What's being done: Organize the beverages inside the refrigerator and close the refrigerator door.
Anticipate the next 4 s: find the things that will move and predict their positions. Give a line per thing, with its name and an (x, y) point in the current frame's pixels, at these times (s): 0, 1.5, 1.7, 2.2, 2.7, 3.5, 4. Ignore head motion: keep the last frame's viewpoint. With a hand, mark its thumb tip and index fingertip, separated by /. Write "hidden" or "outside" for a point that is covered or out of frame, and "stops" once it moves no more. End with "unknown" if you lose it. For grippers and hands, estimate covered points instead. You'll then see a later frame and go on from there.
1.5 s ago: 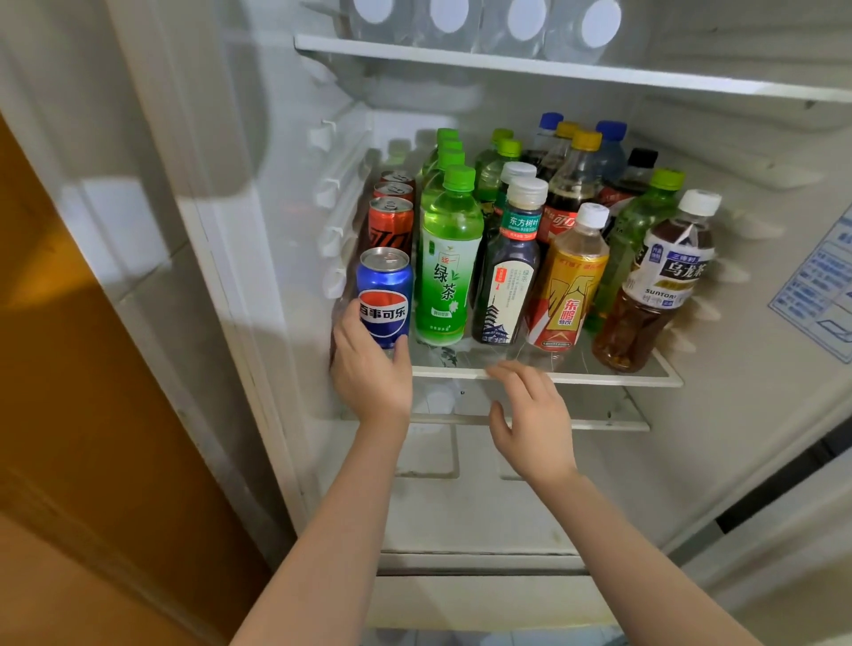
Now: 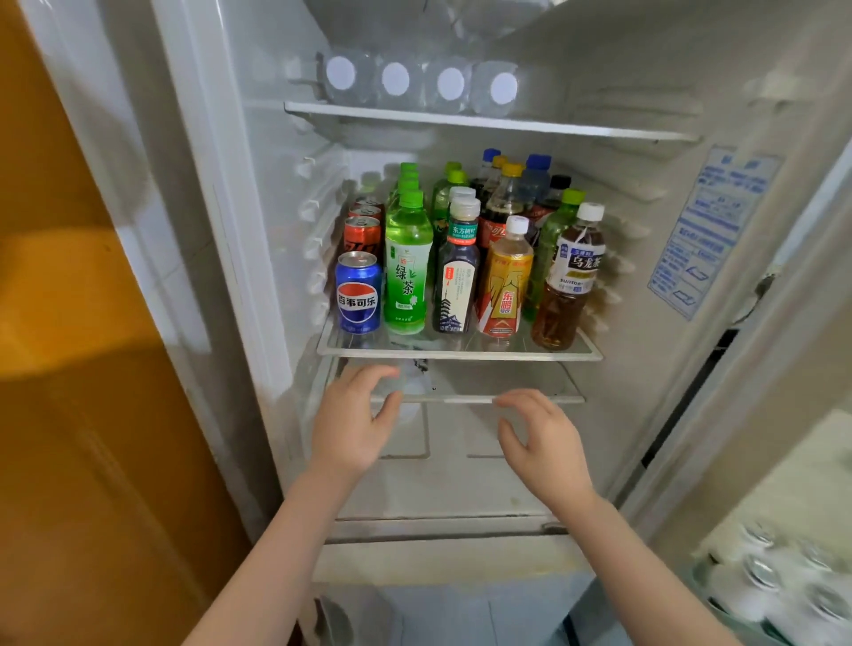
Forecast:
white upper refrigerator door: (779, 486) outside outside hidden outside (513, 327) (500, 264)
left hand: (395, 389)/(396, 367) outside outside outside unknown
right hand: (504, 423)/(493, 402) outside outside unknown

